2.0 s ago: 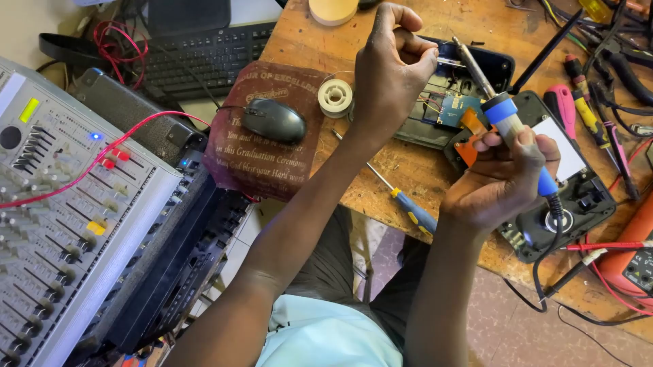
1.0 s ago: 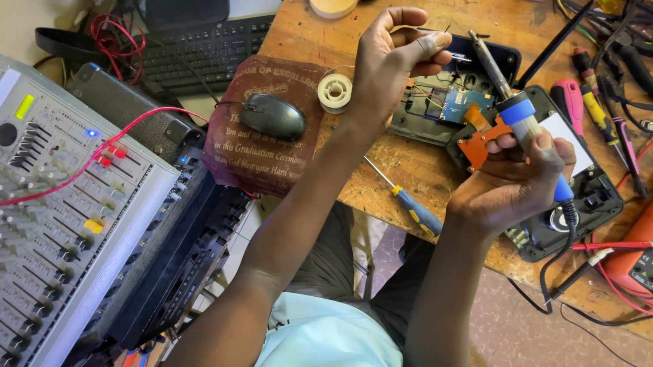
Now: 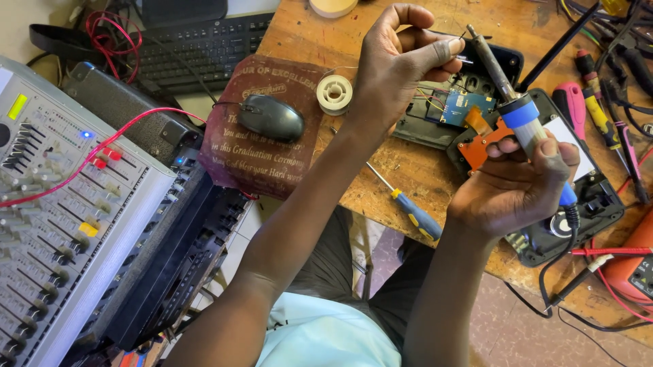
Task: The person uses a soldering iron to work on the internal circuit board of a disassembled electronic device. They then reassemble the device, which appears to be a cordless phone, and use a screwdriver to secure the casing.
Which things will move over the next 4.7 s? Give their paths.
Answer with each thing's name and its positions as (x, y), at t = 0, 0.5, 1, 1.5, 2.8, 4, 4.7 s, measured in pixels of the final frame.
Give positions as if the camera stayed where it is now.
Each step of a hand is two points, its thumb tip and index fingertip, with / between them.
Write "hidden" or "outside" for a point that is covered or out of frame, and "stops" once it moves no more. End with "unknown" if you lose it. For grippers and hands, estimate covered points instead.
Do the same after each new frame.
blue-handled soldering iron: (524, 120) (529, 120) (528, 122) (531, 128) (492, 118) (549, 104) (481, 135)
left hand: (458, 44)/(429, 27) (456, 42)/(430, 26) (459, 46)/(431, 29) (457, 49)/(430, 32) (371, 67)/(354, 56) (381, 74)/(374, 83) (386, 55)/(373, 60)
right hand: (547, 149)/(553, 151) (553, 151)/(561, 151) (552, 153)/(559, 153) (561, 163)/(562, 159) (515, 141)/(523, 142) (568, 113)/(587, 115) (494, 139)/(505, 145)

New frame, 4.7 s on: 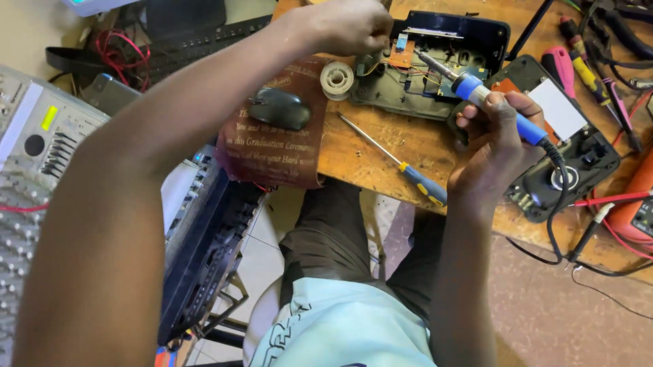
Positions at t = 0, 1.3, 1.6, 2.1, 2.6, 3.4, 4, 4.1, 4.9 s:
blue-handled soldering iron: (481, 96) (440, 92) (432, 95) (432, 92) (420, 87) (403, 80) stops
left hand: (384, 39)/(372, 46) (385, 33)/(385, 38) (373, 28)/(384, 32) (375, 23)/(386, 29) (380, 25)/(384, 27) stops
right hand: (493, 97)/(504, 102) (447, 91)/(456, 93) (436, 92)/(446, 94) (437, 87)/(446, 93) (425, 82)/(436, 87) (409, 82)/(413, 80) stops

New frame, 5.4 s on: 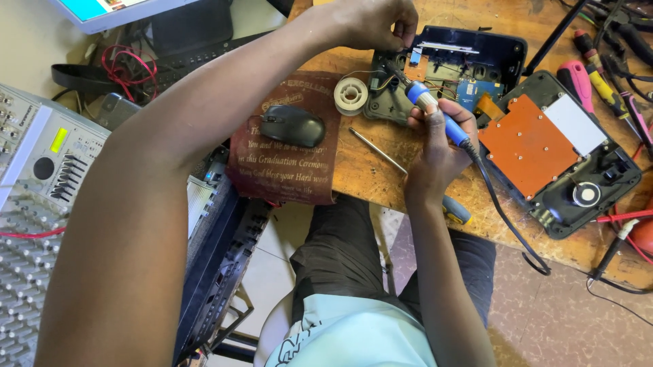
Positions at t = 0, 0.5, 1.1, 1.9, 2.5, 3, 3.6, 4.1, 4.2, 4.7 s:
blue-handled soldering iron: (426, 103) (422, 102) (427, 102) (427, 102) (439, 107) (439, 107) (424, 101) stops
right hand: (434, 106)/(439, 107) (429, 105)/(434, 106) (434, 107)/(439, 108) (435, 109)/(441, 109) (447, 112)/(453, 111) (448, 112)/(453, 113) (428, 106)/(435, 105) stops

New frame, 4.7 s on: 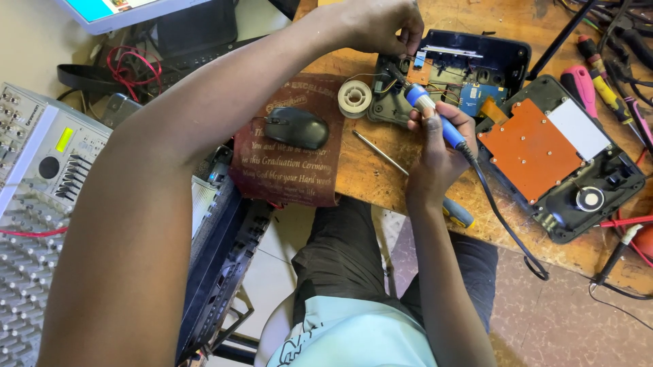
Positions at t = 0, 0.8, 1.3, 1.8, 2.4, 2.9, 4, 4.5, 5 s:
blue-handled soldering iron: (424, 104) (425, 104) (435, 106) (438, 107) (438, 108) (441, 110) (448, 109) (456, 112) (471, 108)
left hand: (403, 47)/(405, 55) (403, 45)/(404, 54) (403, 45)/(406, 54) (403, 45)/(407, 53) (401, 49)/(407, 53) (404, 50)/(409, 55) (403, 40)/(410, 51) (406, 14)/(412, 18) outside
right hand: (430, 110)/(437, 109) (431, 110)/(437, 109) (442, 112)/(448, 111) (444, 112)/(451, 112) (446, 113)/(450, 113) (449, 117)/(454, 116) (455, 116)/(462, 114) (462, 116)/(470, 116) (482, 115)/(490, 116)

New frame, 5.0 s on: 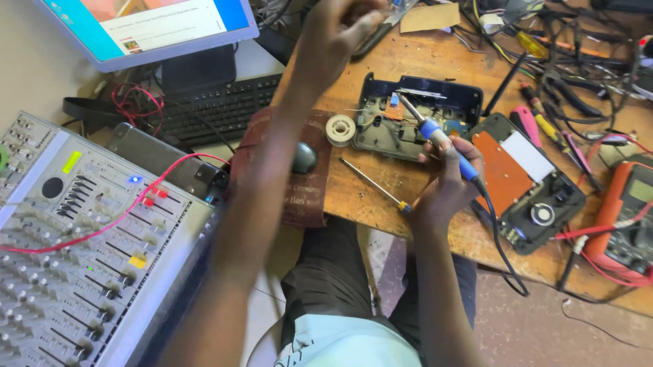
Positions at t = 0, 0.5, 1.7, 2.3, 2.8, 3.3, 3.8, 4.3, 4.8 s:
blue-handled soldering iron: (438, 138) (459, 151) (444, 165) (431, 155) (585, 228) outside outside outside outside
white solder spool: (340, 129) (340, 129) (335, 115) (328, 109) (324, 105) stops
left hand: (379, 14)/(383, 9) (416, 174)/(417, 166) (340, 130)/(328, 98) (329, 116)/(316, 87) (502, 207)/(519, 179) outside outside outside outside
right hand: (447, 144)/(454, 145) (469, 160)/(477, 157) (450, 179)/(459, 175) (437, 165)/(445, 162) (589, 245)/(596, 249) outside outside outside outside

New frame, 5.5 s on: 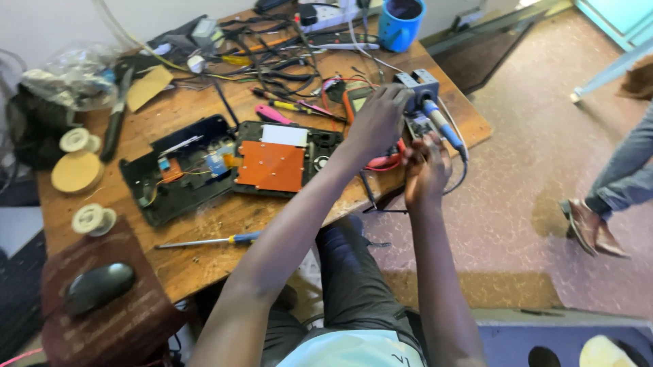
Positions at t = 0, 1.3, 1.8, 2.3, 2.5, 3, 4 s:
left hand: (400, 116)/(411, 95) (206, 211)/(203, 198) (140, 213)/(117, 202) (144, 213)/(139, 204) (144, 212)/(134, 204) (130, 213)/(132, 200) (243, 203)/(228, 187)
right hand: (429, 136)/(431, 136) (224, 196)/(219, 179) (196, 186)/(189, 176) (216, 172)/(205, 160) (215, 173)/(208, 165) (210, 204)/(208, 192) (305, 166)/(318, 136)

